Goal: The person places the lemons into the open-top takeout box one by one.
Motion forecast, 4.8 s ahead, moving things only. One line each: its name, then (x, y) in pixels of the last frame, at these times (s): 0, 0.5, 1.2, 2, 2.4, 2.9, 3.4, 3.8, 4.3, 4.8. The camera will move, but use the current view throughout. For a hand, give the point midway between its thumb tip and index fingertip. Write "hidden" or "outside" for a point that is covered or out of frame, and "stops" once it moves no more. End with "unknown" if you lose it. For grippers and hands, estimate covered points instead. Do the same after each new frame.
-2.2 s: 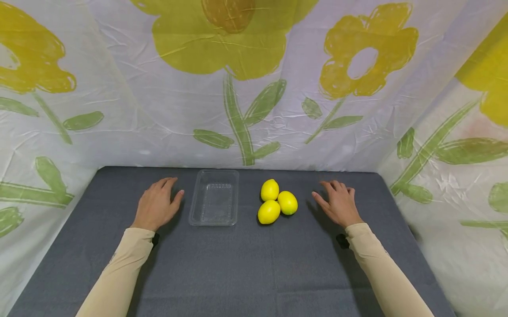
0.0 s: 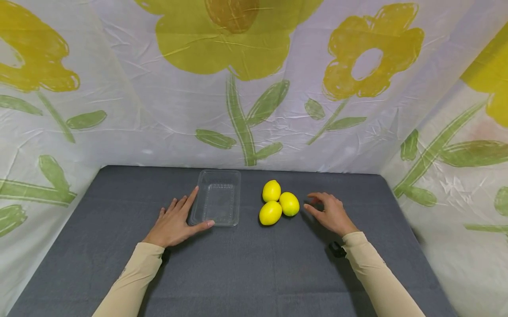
right hand: (301, 201) (300, 202) (296, 200) (285, 202) (283, 204) (281, 204) (280, 205) (279, 206) (282, 205) (280, 197)

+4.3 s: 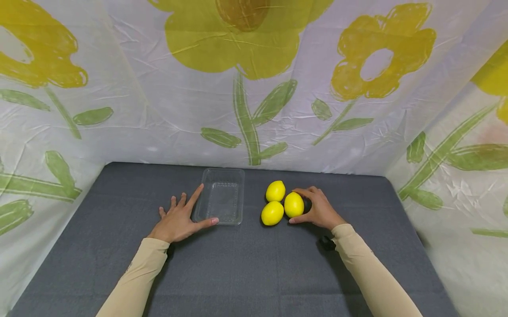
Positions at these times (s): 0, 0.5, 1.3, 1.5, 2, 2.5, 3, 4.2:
yellow lemon: (294, 205) (292, 196) (247, 188) (241, 186) (232, 186) (229, 189) (227, 190) (219, 187)
right hand: (286, 205) (284, 197) (240, 188) (235, 187) (226, 186) (222, 188) stops

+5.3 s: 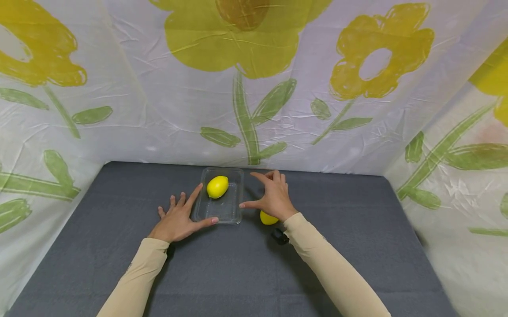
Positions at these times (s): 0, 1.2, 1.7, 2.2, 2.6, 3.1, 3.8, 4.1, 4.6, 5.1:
yellow lemon: (269, 216) (269, 216) (269, 211) (267, 210) (269, 209) (270, 207) (276, 206) (277, 206) (277, 202) (246, 187)
right hand: (241, 189) (267, 208) (265, 212) (263, 212) (261, 211) (264, 209) (270, 206) (270, 207) (270, 201) (240, 188)

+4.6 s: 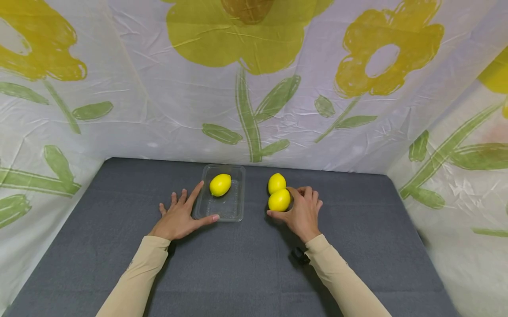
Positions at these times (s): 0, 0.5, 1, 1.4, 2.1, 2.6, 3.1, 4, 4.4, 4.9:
yellow lemon: (279, 201) (248, 186) (231, 189) (230, 192) (226, 198) (222, 202) (217, 203) stops
right hand: (272, 200) (241, 185) (225, 188) (224, 192) (220, 198) (219, 199) (222, 201) (233, 192) (251, 186) (266, 183)

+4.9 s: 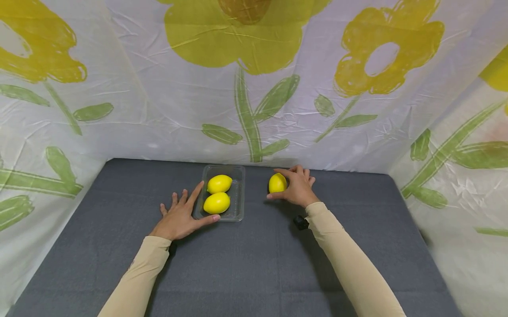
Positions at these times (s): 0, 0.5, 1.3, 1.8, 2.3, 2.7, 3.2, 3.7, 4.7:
yellow lemon: (277, 183) (277, 183) (277, 183) (277, 184) (279, 183) (281, 184) (270, 185) (252, 185) (231, 191)
right hand: (267, 183) (270, 183) (272, 184) (271, 183) (272, 183) (274, 184) (264, 184) (245, 185) (225, 191)

